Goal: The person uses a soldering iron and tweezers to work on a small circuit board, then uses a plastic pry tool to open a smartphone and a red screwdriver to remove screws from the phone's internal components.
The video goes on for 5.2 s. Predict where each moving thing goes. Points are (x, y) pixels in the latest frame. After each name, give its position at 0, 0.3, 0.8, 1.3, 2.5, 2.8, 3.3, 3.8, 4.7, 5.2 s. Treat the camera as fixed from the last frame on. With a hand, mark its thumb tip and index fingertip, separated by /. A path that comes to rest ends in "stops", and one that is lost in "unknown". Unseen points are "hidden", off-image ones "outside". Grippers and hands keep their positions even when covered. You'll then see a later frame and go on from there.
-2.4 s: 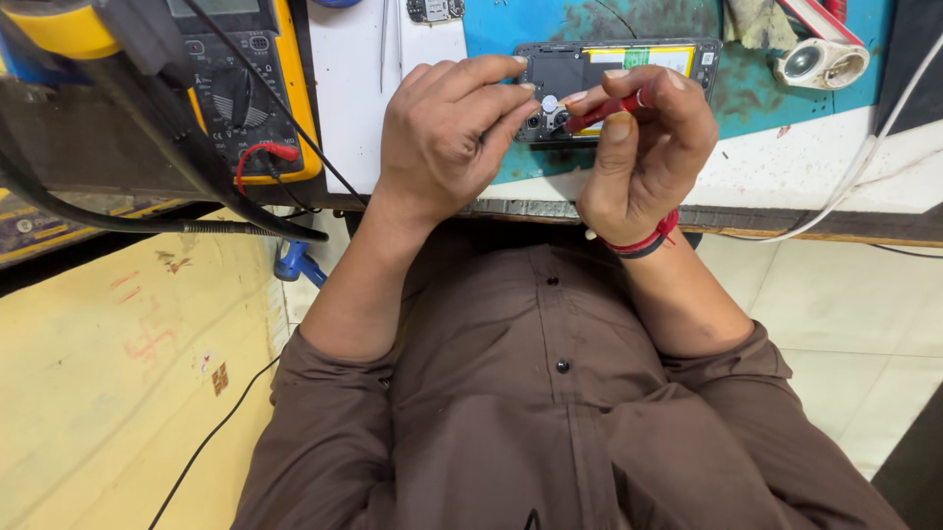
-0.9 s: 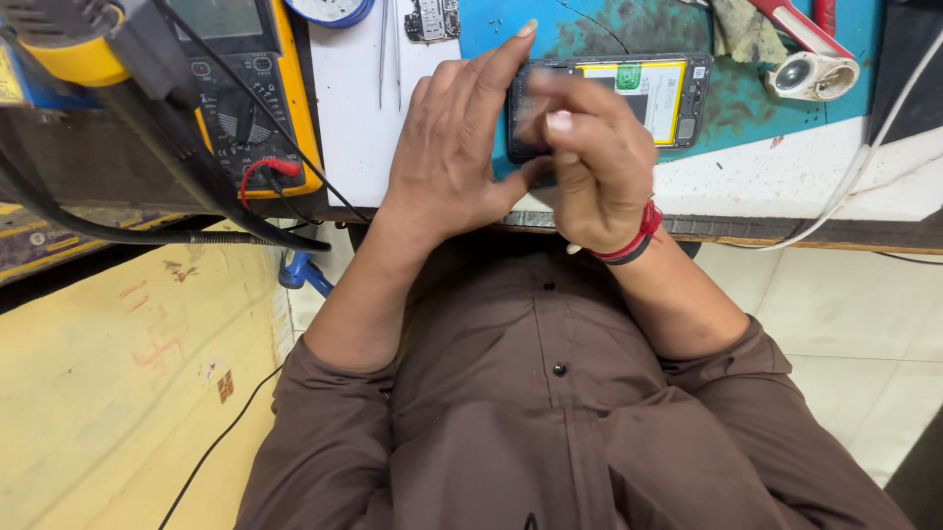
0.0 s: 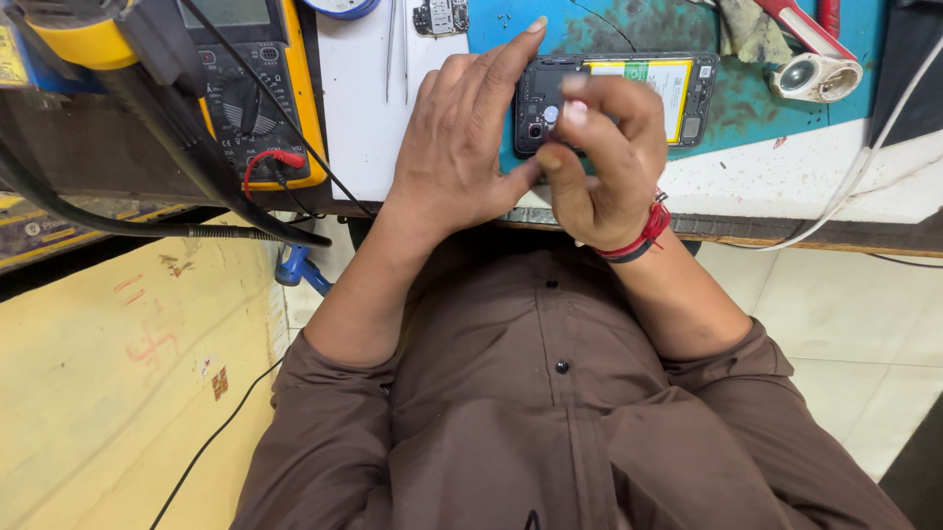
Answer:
red screwdriver: (564, 121) (610, 110) (615, 117) hidden (565, 125) (567, 128) (570, 134) (629, 107) (602, 149) (606, 128)
left hand: (545, 164)/(531, 28) (545, 161)/(542, 55) (520, 129)/(532, 85) (547, 164)/(542, 38) (545, 160)/(538, 39) (540, 159)/(541, 38) (543, 160)/(541, 37) (552, 156)/(551, 116) (553, 164)/(545, 50) (552, 162)/(545, 45)
right hand: (564, 135)/(574, 114) (620, 115)/(667, 73) (618, 130)/(666, 92) (564, 145)/(567, 140) (563, 137)/(568, 120) (558, 149)/(557, 132) (563, 140)/(576, 124) (647, 119)/(705, 81) (592, 158)/(608, 147) (610, 134)/(623, 115)

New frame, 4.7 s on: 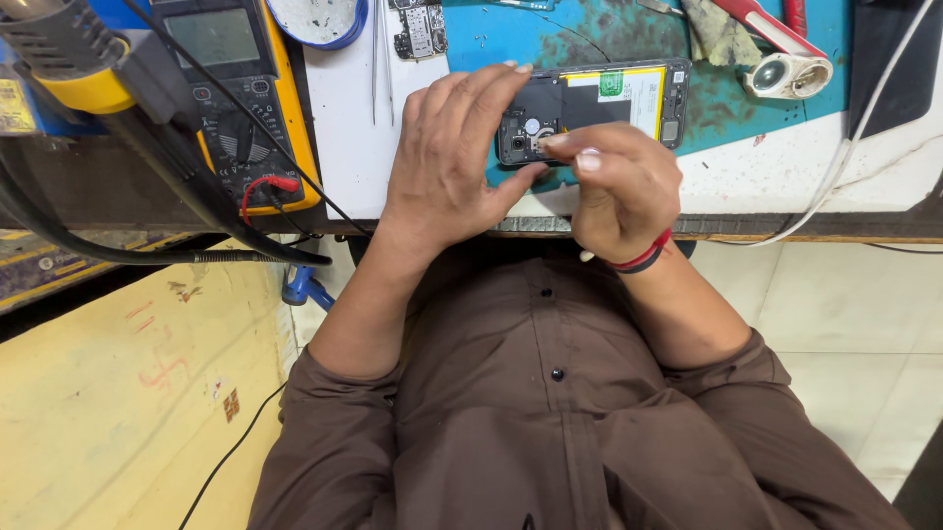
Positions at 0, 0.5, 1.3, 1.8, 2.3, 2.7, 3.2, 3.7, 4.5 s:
red screwdriver: (578, 159) (580, 139) (582, 139) (615, 114) (618, 98) (605, 116) (577, 94) (576, 99) (572, 110)
left hand: (537, 174)/(519, 68) (537, 172)/(519, 64) (539, 174)/(518, 64) (540, 177)/(529, 81) (544, 174)/(525, 88) (542, 175)/(524, 70) (537, 171)/(517, 51) stops
right hand: (570, 168)/(583, 157) (586, 144)/(595, 126) (584, 146)/(590, 130) (623, 118)/(685, 63) (627, 107)/(682, 58) (580, 127)/(627, 108) (571, 98)/(578, 72) (580, 101)/(592, 75) (574, 102)/(576, 75)

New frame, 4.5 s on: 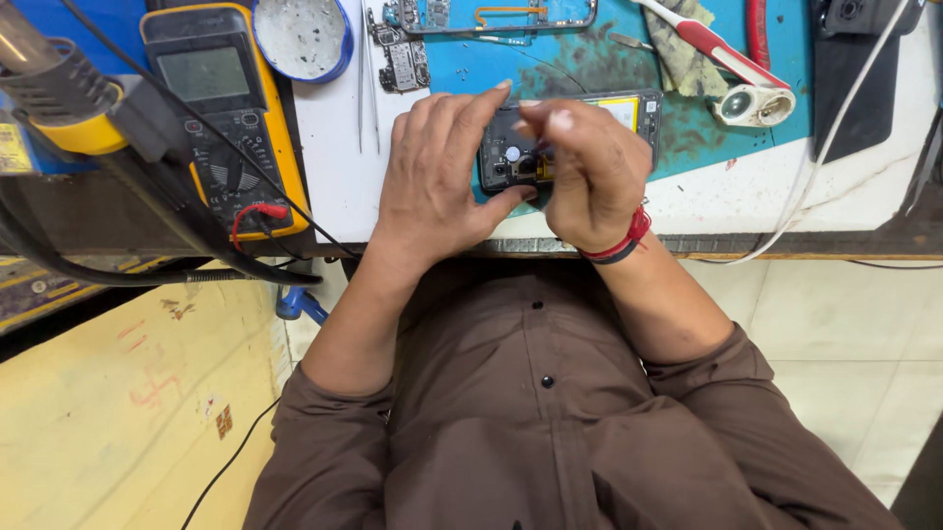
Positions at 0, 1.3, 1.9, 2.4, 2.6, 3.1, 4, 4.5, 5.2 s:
red screwdriver: (547, 143) (552, 122) (526, 123) (501, 124) (507, 122) (510, 119) (514, 113) (516, 113) (573, 123)
left hand: (522, 197)/(501, 84) (482, 131)/(476, 122) (463, 94)/(465, 67) (513, 191)/(462, 55) (516, 193)/(475, 53) (518, 200)/(475, 61) (517, 199)/(472, 57) (520, 200)/(472, 57) (494, 143)/(489, 130)
right hand: (549, 134)/(548, 111) (572, 130)/(602, 93) (499, 137)/(492, 126) (518, 122)/(509, 98) (517, 126)/(512, 98) (519, 111)/(509, 81) (522, 116)/(515, 83) (518, 126)/(518, 88) (585, 133)/(629, 96)

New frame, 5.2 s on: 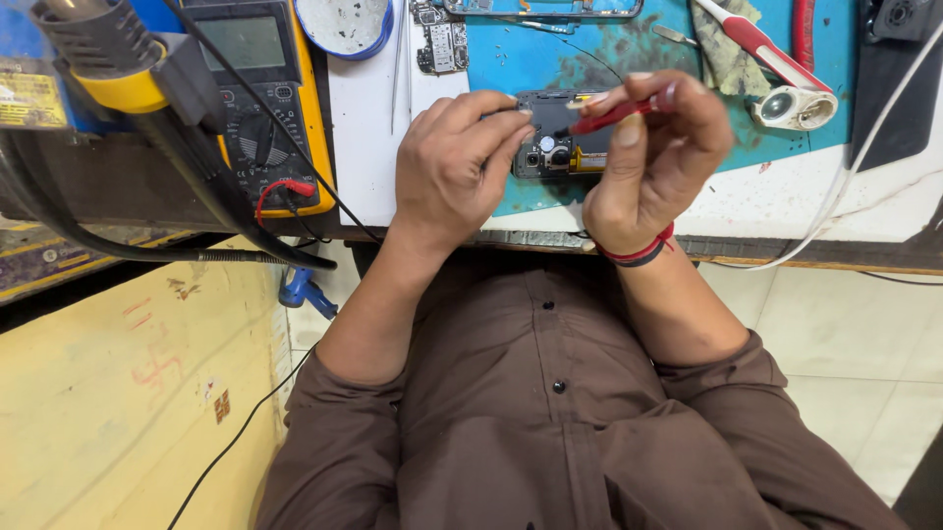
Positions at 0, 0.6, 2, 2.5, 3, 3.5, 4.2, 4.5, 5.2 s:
red screwdriver: (616, 113) (539, 160) (546, 135) (557, 133) (602, 112) (575, 116) (529, 119) (541, 115) (567, 105)
left hand: (529, 132)/(525, 118) (523, 127)/(525, 106) (544, 187)/(516, 55) (543, 187)/(517, 53) (539, 170)/(529, 108) (495, 117)/(499, 105) (489, 113)/(492, 104) (482, 110)/(481, 124) (511, 126)/(516, 102)
right hand: (626, 125)/(679, 88) (532, 167)/(536, 166) (549, 146)/(548, 122) (564, 140)/(573, 107) (619, 115)/(660, 78) (583, 125)/(618, 91) (526, 140)/(531, 118) (516, 143)/(513, 132) (582, 106)/(622, 64)

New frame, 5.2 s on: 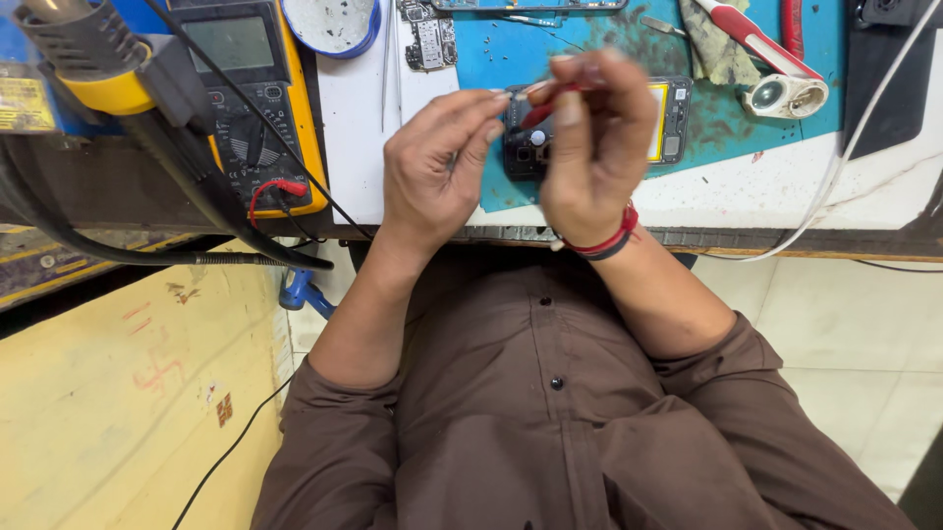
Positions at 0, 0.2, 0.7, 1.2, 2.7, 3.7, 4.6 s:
red screwdriver: (554, 99) (598, 82) (809, 74) (781, 72) (674, 78) (688, 77) (699, 66)
opened smartphone with exposed battery: (597, 128) (597, 128) (597, 128) (593, 130) (557, 144) stops
left hand: (500, 122)/(504, 97) (515, 137)/(519, 113) (522, 97)/(518, 6) (547, 186)/(536, 92) (609, 188)/(605, 147) (611, 190)/(608, 144) (631, 185)/(619, 133)
right hand: (569, 99)/(607, 55) (618, 87)/(667, 45) (811, 70)/(899, 48) (782, 76)/(873, 46) (681, 73)/(705, 39) (695, 67)/(726, 29) (708, 64)/(746, 21)

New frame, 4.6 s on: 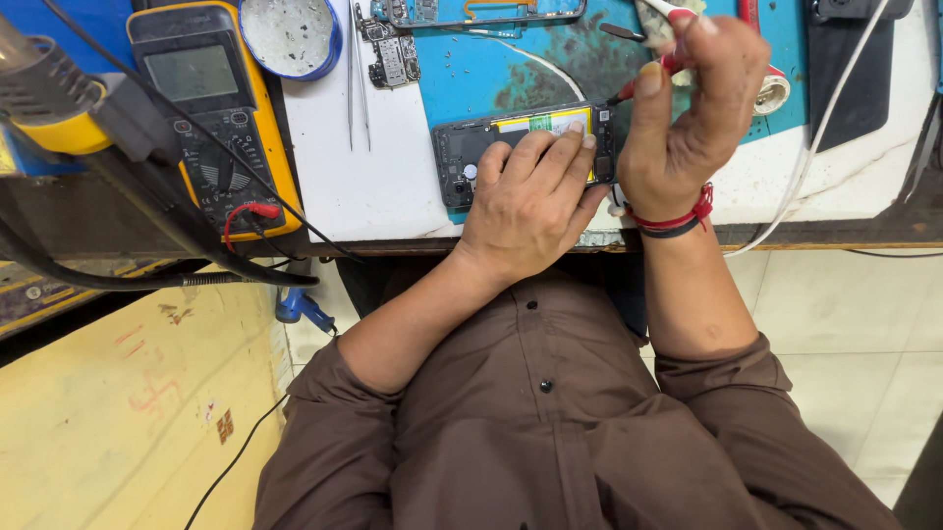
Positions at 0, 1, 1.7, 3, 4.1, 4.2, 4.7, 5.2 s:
red screwdriver: (657, 69) (688, 68) (621, 78) (615, 83) (640, 73) (686, 81) (683, 100) (634, 112)
left hand: (603, 188)/(587, 137) (588, 181)/(577, 166) (589, 181)/(581, 166) (585, 182)/(580, 165) (589, 181)/(582, 164) (589, 179)/(582, 156) (586, 179)/(577, 164) (586, 179)/(577, 166)
right hand: (667, 67)/(697, 25) (713, 68)/(767, 23) (610, 77)/(625, 59) (626, 87)/(622, 71) (656, 78)/(715, 23) (705, 79)/(795, 31) (697, 110)/(753, 66) (637, 116)/(657, 96)

